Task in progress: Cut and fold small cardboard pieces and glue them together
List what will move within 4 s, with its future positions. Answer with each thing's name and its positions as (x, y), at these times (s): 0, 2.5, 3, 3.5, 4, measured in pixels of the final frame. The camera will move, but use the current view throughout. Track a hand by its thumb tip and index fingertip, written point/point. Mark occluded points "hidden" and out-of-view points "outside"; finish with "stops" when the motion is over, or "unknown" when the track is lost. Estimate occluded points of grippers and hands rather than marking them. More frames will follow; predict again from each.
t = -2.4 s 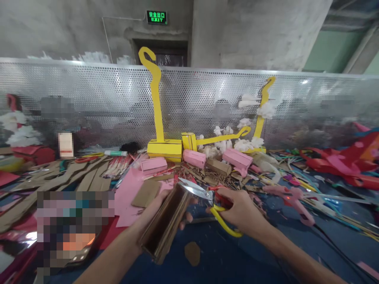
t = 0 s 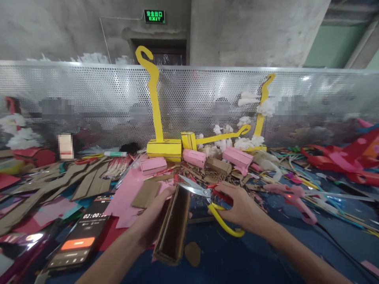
scissors with red and yellow handles: (210, 196) (211, 197) (211, 198) (211, 198) (216, 189)
right hand: (211, 205)/(214, 198) (210, 208)/(218, 202) (210, 205)/(218, 203) (210, 207)/(223, 206) (214, 197)/(225, 199)

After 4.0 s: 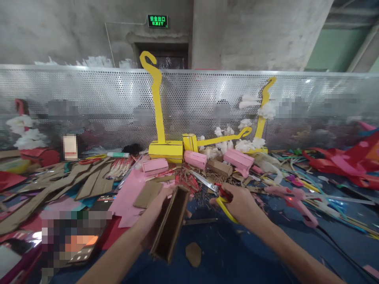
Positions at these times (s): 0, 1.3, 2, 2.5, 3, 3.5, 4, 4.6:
open brown cardboard box: (171, 223) (196, 219) (197, 218) (196, 215) stops
left hand: (177, 184)/(189, 200) (198, 246)/(194, 198) (201, 240)/(197, 198) (199, 237)/(191, 207) (199, 238)/(192, 222) (197, 237)/(185, 224) (197, 236)/(176, 227) (196, 235)/(180, 224)
right hand: (214, 199)/(225, 201) (207, 235)/(199, 205) (207, 234)/(199, 202) (205, 236)/(199, 206) (202, 242)/(197, 211) (202, 241)/(197, 212) stops

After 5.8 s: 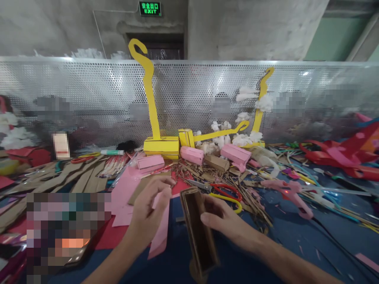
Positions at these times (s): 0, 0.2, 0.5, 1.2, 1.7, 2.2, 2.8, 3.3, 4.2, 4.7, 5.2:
open brown cardboard box: (200, 231) (194, 225) (192, 222) (196, 211) (203, 196) (205, 198) (208, 192) (210, 192) (210, 188) (209, 198) (207, 220)
left hand: (168, 191)/(175, 196) (179, 202)/(187, 201) (184, 203)/(190, 196) (158, 183)/(162, 189) (176, 194)/(174, 196) (190, 213)/(181, 227) (195, 216)/(189, 214) (171, 193)/(175, 195) (182, 197)/(180, 210) (174, 190)/(168, 208) (186, 196)/(190, 185)
right hand: (201, 217)/(196, 210) (196, 215)/(195, 207) (194, 218)/(193, 208) (201, 200)/(199, 197) (209, 188)/(207, 184) (206, 193)/(204, 194) (215, 182)/(206, 190) (220, 178)/(213, 188) (214, 182)/(206, 187) (214, 182)/(201, 187) (203, 195)/(189, 214)

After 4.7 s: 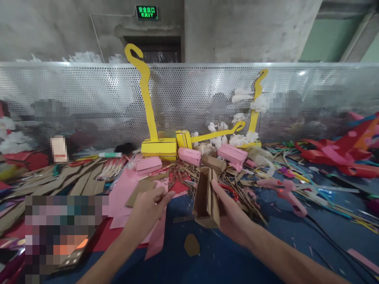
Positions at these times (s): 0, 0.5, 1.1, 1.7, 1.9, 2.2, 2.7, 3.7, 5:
open brown cardboard box: (205, 198) (202, 219) (190, 238) (177, 210) (180, 211) (178, 215) (173, 211) (159, 222) (154, 222)
scissors with red and yellow handles: (225, 190) (225, 190) (225, 190) (225, 190) (225, 190) (204, 190) (207, 188) (199, 192) (203, 191)
left hand: (171, 191)/(166, 208) (182, 197)/(186, 186) (182, 196)/(193, 200) (172, 190)/(183, 192) (172, 192)/(183, 192) (170, 190)/(182, 189) (167, 188)/(179, 188) (168, 187)/(182, 192) (164, 185)/(181, 192)
right hand: (210, 182)/(197, 187) (199, 195)/(185, 214) (198, 201)/(183, 234) (200, 193)/(198, 214) (199, 193)/(197, 210) (206, 188)/(205, 190) (226, 200)/(217, 193) (208, 202)/(205, 186) (204, 203)/(211, 191)

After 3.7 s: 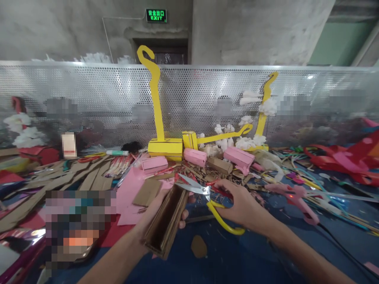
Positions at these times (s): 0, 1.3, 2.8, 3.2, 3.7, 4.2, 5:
open brown cardboard box: (166, 221) (163, 221) (174, 227) (172, 223) (172, 228) (175, 234) (175, 236)
scissors with red and yellow handles: (207, 193) (211, 193) (218, 185) (214, 192) (212, 193) (211, 196) (213, 198)
left hand: (176, 186)/(190, 192) (173, 184)/(189, 193) (178, 185)/(191, 200) (178, 185)/(184, 192) (173, 186)/(186, 199) (174, 190)/(190, 206) (175, 191)/(190, 205)
right hand: (215, 204)/(212, 188) (211, 205)/(219, 193) (214, 198)/(222, 186) (214, 203)/(218, 186) (214, 205)/(217, 187) (217, 206)/(218, 190) (216, 205)/(225, 197)

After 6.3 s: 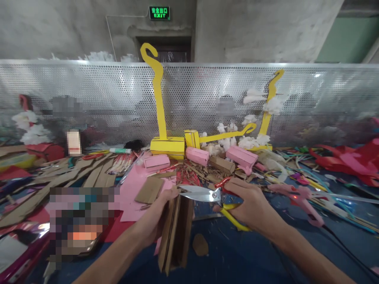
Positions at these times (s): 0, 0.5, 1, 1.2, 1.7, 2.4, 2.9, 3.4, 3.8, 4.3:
open brown cardboard box: (176, 232) (175, 231) (175, 229) (172, 229) (172, 181) (175, 185) (176, 187) (177, 190) (174, 188) (170, 188)
scissors with red and yellow handles: (217, 196) (217, 196) (216, 196) (217, 196) (228, 185) (206, 207) (203, 215) (204, 214) (207, 204) (202, 205)
left hand: (178, 188)/(192, 202) (179, 188)/(192, 202) (181, 186)/(192, 191) (181, 184)/(191, 186) (181, 190)/(173, 172) (180, 194)/(173, 173) (182, 197)/(175, 176) (182, 198)/(176, 178) (181, 195)/(172, 176) (180, 194)/(168, 179)
right hand: (218, 204)/(224, 198) (217, 203)/(229, 201) (218, 206)/(233, 205) (217, 205)/(237, 206) (216, 195)/(221, 191) (206, 230)/(202, 227) (204, 243)/(200, 233) (197, 248)/(203, 236) (204, 234)/(203, 222) (206, 230)/(216, 224)

